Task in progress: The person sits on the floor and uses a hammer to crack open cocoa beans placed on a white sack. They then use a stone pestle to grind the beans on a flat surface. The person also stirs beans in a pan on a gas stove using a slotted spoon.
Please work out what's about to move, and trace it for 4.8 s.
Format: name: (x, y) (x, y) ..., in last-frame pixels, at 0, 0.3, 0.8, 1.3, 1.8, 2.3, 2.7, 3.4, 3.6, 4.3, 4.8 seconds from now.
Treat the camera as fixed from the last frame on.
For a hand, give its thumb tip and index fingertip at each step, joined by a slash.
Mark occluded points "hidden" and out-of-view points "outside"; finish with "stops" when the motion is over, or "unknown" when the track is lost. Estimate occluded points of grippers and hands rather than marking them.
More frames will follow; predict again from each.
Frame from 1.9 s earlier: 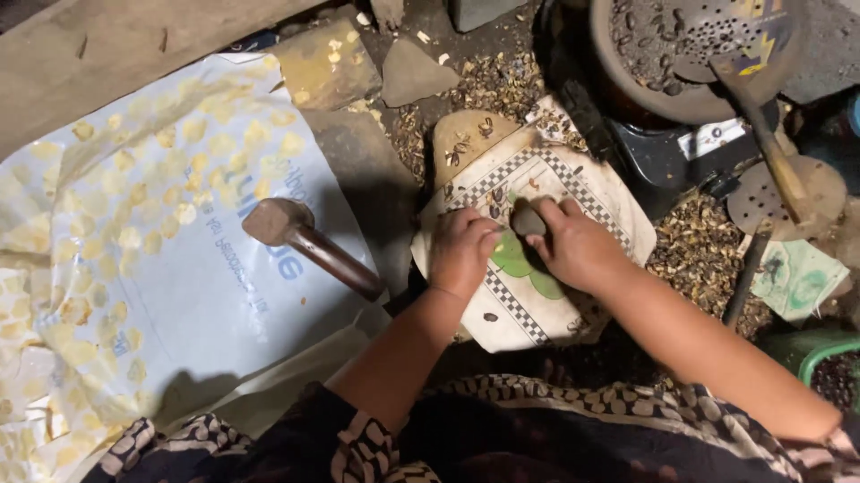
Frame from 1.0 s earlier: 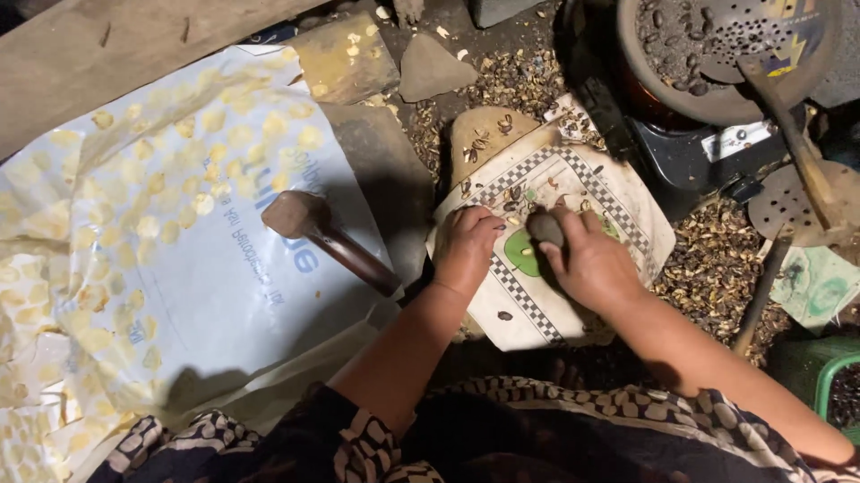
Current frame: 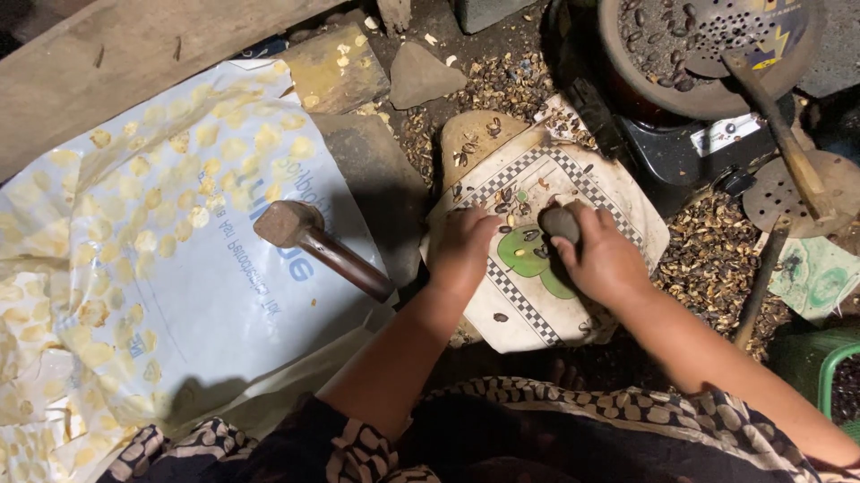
round grey stone: (559, 224) (575, 217) (546, 217) (551, 223) (568, 248) (578, 247) (585, 247) stops
square-headed metal hammer: (317, 246) (317, 246) (317, 246) (317, 246) (317, 246) (317, 246) (317, 246) (317, 246) (300, 238) (349, 133) (333, 178)
left hand: (500, 231)/(503, 221) (533, 228)/(538, 194) (508, 238)/(501, 221) (504, 229)/(501, 224) (676, 92)/(673, 35) (513, 220)/(514, 226) (506, 209)/(512, 204) (301, 111)/(315, 103) (226, 187)/(219, 177) (313, 195)/(312, 184) (241, 227)/(238, 216)
right hand: (557, 245)/(570, 207) (570, 238)/(586, 201) (542, 236)/(559, 202) (552, 252)/(559, 214) (590, 242)/(601, 243) (533, 241)/(539, 241) (518, 259)/(522, 256) (389, 250)/(383, 222) (294, 264)/(318, 243) (314, 171)/(335, 165) (316, 193)/(350, 184)

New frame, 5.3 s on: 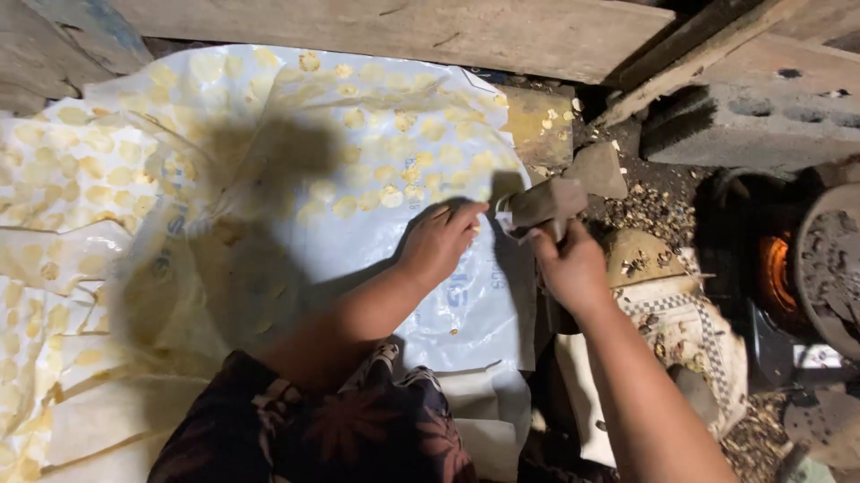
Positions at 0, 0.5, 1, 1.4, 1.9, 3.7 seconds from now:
square-headed metal hammer: (547, 217) (507, 235) (502, 229) (538, 233) (545, 221) (635, 310)
left hand: (471, 226)/(481, 205) (426, 227)/(424, 228) (412, 218)/(420, 210) (430, 230)/(431, 221) (407, 255)/(411, 256) (498, 432)/(531, 367)
right hand: (531, 234)/(551, 236) (497, 253)/(524, 247) (494, 245)/(525, 238) (512, 243)/(517, 255) (517, 238)/(540, 247) outside

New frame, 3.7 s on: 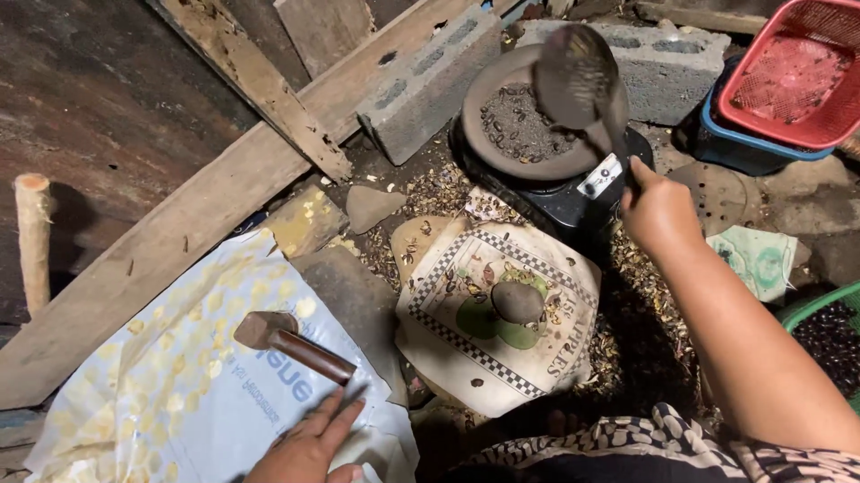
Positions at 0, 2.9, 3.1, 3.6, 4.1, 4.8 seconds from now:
slotted spoon with wooden handle: (602, 114) (561, 153) (558, 157) (571, 154) (563, 147) (619, 94)
right hand: (628, 191)/(628, 160) (616, 199)/(619, 187) (616, 204)/(620, 193) (619, 203)/(625, 191) (619, 198)/(624, 187) (652, 166)/(661, 145)

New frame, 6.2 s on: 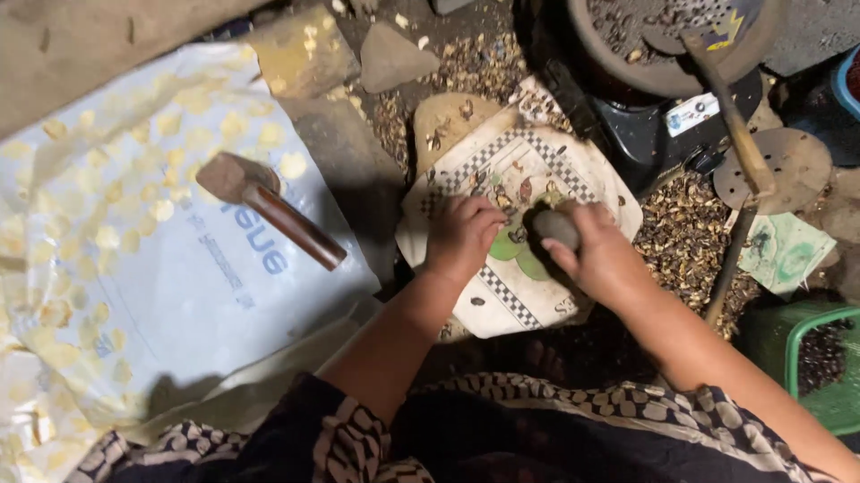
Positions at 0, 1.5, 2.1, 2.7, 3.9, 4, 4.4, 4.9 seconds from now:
round grey stone: (555, 229) (516, 213) (503, 225) (495, 210) (521, 226) (509, 226) (499, 205) (492, 213)
left hand: (498, 226)/(502, 219) (487, 230)/(482, 214) (480, 230)/(474, 218) (465, 221)/(466, 214) (484, 224)/(481, 215) (483, 222)/(482, 210) (463, 225)/(464, 209) (461, 222)/(461, 212)
right hand: (549, 244)/(563, 212) (511, 234)/(516, 197) (507, 244)/(508, 208) (497, 233)/(501, 197) (557, 234)/(561, 204) (515, 254)/(511, 206) (498, 225)/(503, 188) (493, 234)/(490, 203)

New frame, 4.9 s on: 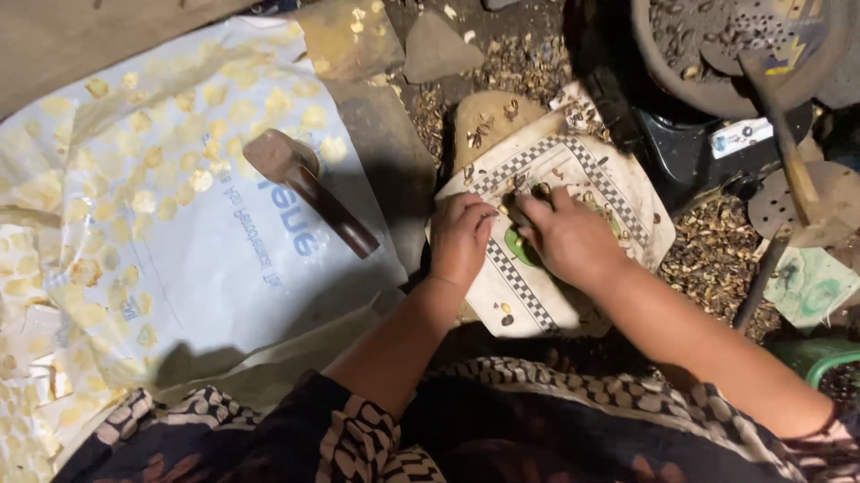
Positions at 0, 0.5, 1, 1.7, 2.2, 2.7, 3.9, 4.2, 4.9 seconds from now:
round grey stone: (525, 215) (532, 212) (533, 231) (534, 214) (493, 202) (573, 176) (588, 208) stops
left hand: (492, 220)/(493, 210) (488, 223)/(493, 211) (503, 229)/(502, 218) (486, 226)/(495, 218) (485, 226)/(481, 213) (479, 227)/(475, 216) (513, 321)/(509, 313) (499, 278)/(503, 270) (478, 216)/(484, 210)
right hand: (525, 236)/(525, 204) (522, 237)/(529, 200) (532, 253)/(534, 213) (531, 232)/(544, 204) (498, 222)/(500, 189) (569, 203)/(580, 165) (545, 249)/(542, 239) (525, 252)/(527, 240) (524, 223)/(524, 210)

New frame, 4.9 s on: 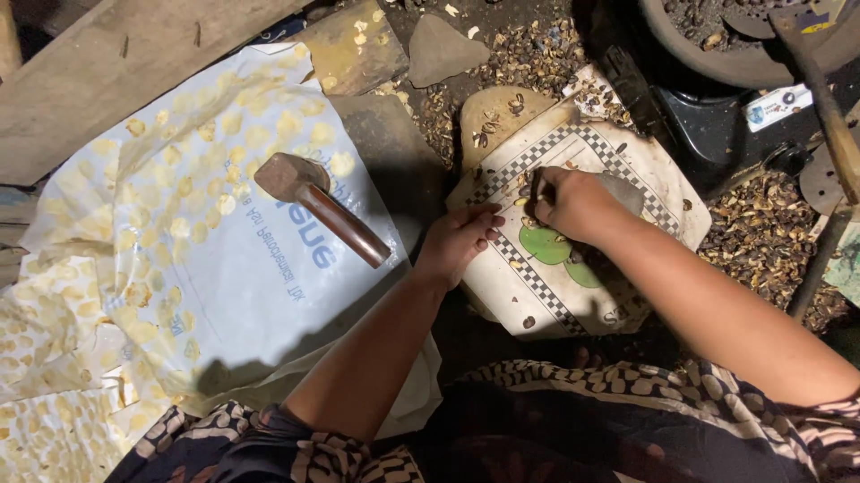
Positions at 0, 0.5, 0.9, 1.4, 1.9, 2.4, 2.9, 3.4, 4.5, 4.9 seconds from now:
square-headed metal hammer: (316, 200) (316, 200) (316, 200) (316, 200) (316, 200) (303, 176) (248, 153) (259, 186) (223, 187) (161, 196)
left hand: (491, 216)/(498, 209) (509, 228)/(533, 215) (498, 224)/(505, 202) (497, 210)/(508, 202) (345, 122)/(367, 97) (253, 240)/(252, 231) (282, 221)/(279, 220) (231, 249)/(224, 242) (219, 263)/(209, 258) (242, 240)/(232, 240)
right hand: (538, 220)/(539, 206) (522, 222)/(521, 211) (524, 244)/(520, 235) (522, 262)/(514, 245) (480, 203)/(467, 185) (304, 195)/(333, 184) (265, 193)/(280, 204) (257, 219)/(298, 203) (228, 222)/(268, 201) (167, 225)/(210, 209)

